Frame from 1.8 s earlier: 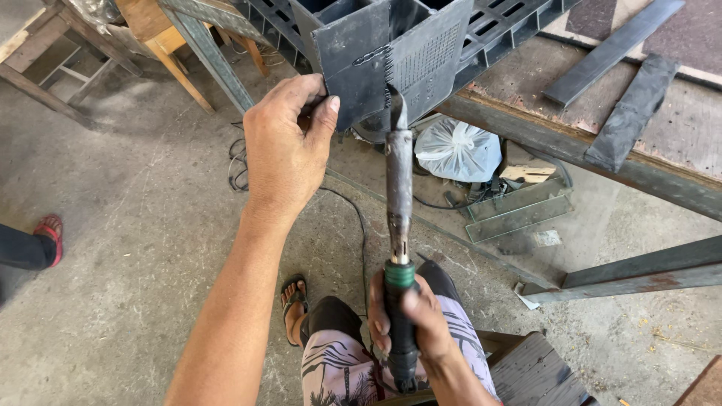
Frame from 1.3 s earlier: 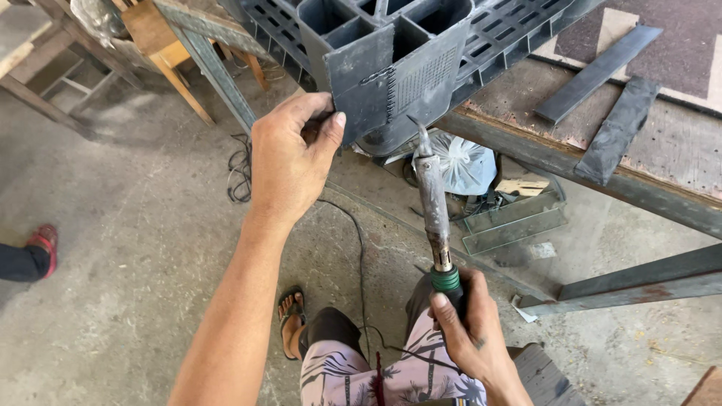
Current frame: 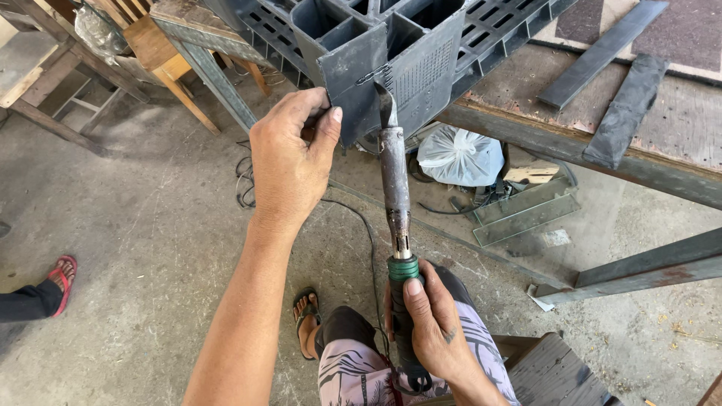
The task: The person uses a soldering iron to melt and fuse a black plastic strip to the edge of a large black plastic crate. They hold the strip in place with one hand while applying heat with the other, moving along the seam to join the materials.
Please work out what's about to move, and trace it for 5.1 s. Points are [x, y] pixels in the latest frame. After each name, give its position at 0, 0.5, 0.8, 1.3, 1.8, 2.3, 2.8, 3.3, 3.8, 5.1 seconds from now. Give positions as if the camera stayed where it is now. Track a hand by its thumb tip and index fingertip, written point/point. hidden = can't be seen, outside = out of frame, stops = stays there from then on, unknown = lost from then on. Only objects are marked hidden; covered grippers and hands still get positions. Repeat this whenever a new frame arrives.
soldering iron with green and black handle: [400, 237] [399, 248] [399, 255] [397, 256] [390, 252] [397, 258] [545, 206] [645, 212] [644, 365] [332, 212]
flat black plastic patch strip: [354, 85] [354, 80] [353, 78] [350, 79] [343, 74] [350, 78] [427, 173] [465, 204] [553, 287] [553, 287]
left hand: [341, 110]/[333, 98] [338, 108]/[332, 96] [339, 110]/[333, 99] [338, 109]/[333, 99] [337, 113]/[336, 102] [337, 115]/[334, 106] [347, 153]/[350, 149] [300, 104]/[306, 86] [308, 169]/[318, 169] [273, 162]/[288, 162]
right hand: [411, 278]/[390, 275] [411, 287]/[390, 283] [411, 289]/[391, 290] [407, 292]/[389, 289] [400, 287]/[381, 281] [408, 296]/[390, 293] [527, 254]/[518, 238] [561, 281]/[632, 255] [499, 405]/[566, 400] [282, 205]/[318, 214]

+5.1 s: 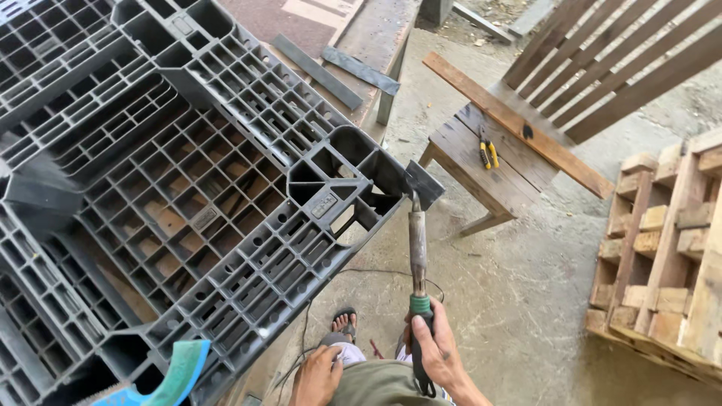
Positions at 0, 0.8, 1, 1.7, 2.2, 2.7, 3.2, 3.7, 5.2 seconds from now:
soldering iron with green and black handle: [419, 288] [403, 277] [404, 274] [403, 273] [401, 273] stops
flat black plastic patch strip: [424, 185] [416, 192] [416, 203] hidden hidden hidden hidden hidden hidden
left hand: [340, 363]/[339, 350] [435, 166]/[440, 164] [442, 174]/[443, 173] [456, 174]/[456, 173] [456, 174]/[457, 176] [459, 174]/[457, 176] [458, 174]/[458, 174] [458, 174]/[457, 175] [445, 178]/[444, 178]
right hand: [416, 320]/[415, 300] [404, 308]/[400, 289] [404, 306]/[401, 288] [402, 303]/[397, 287] [401, 302]/[395, 288] [399, 301]/[393, 289] stops

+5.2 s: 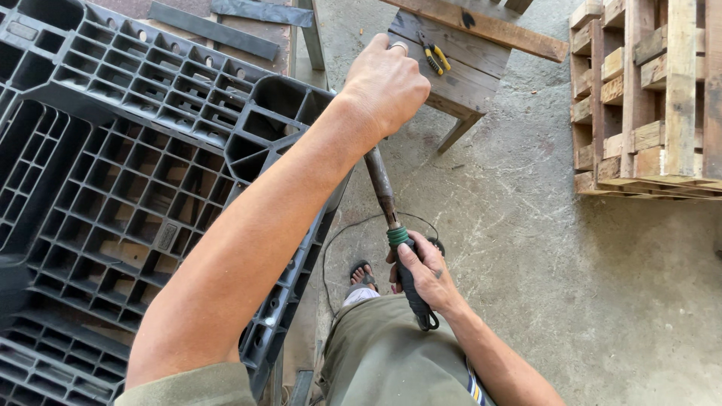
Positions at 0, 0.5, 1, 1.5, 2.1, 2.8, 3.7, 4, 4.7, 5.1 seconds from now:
left hand: [398, 105]/[397, 105] [400, 102]/[399, 110] [388, 104]/[390, 108] [391, 101]/[390, 106] [388, 104]/[389, 110] stops

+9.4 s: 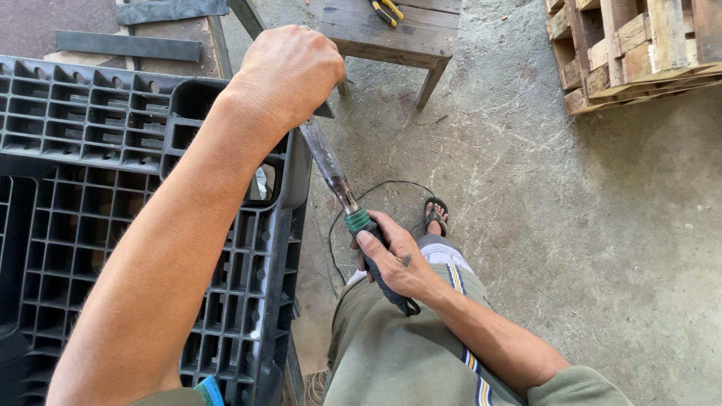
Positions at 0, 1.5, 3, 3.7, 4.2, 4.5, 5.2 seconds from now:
left hand: [302, 83]/[321, 82] [308, 77]/[325, 80] [313, 79]/[322, 81] [312, 79]/[319, 82] [314, 84]/[325, 87] [317, 83]/[327, 88] [311, 85]/[326, 90]

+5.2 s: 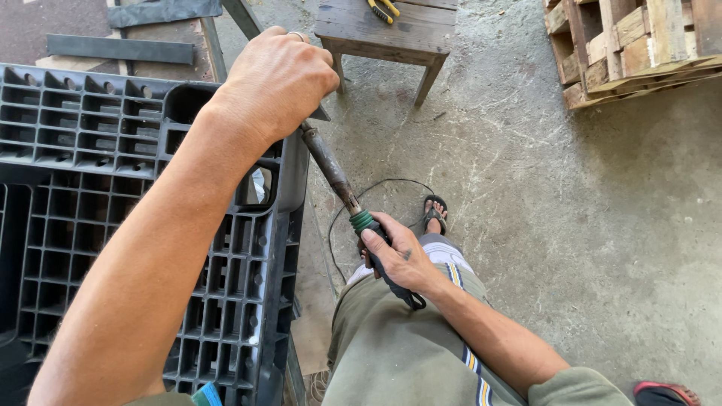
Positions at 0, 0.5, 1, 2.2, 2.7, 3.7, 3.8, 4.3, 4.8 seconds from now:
soldering iron with green and black handle: [354, 208] [358, 208] [359, 208] [363, 214] [383, 218] [405, 215] [405, 214] [401, 213] [397, 213]
flat black plastic patch strip: [320, 113] [320, 114] [320, 113] hidden [305, 97] [343, 109] [340, 110] [340, 105] [334, 108]
left hand: [305, 87]/[320, 91] [304, 89]/[319, 92] [304, 90]/[318, 95] [327, 95]/[327, 102] [368, 90]/[378, 90] [344, 89]/[361, 80] [345, 90]/[359, 85] [350, 92]/[365, 89] [345, 94]/[362, 90]
right hand: [364, 235]/[358, 222] [368, 236]/[366, 220] [370, 237]/[369, 218] [374, 244]/[369, 232] [396, 244]/[391, 234] [412, 244]/[413, 228] [415, 244]/[415, 226] [410, 242]/[410, 226] [405, 242]/[406, 223]

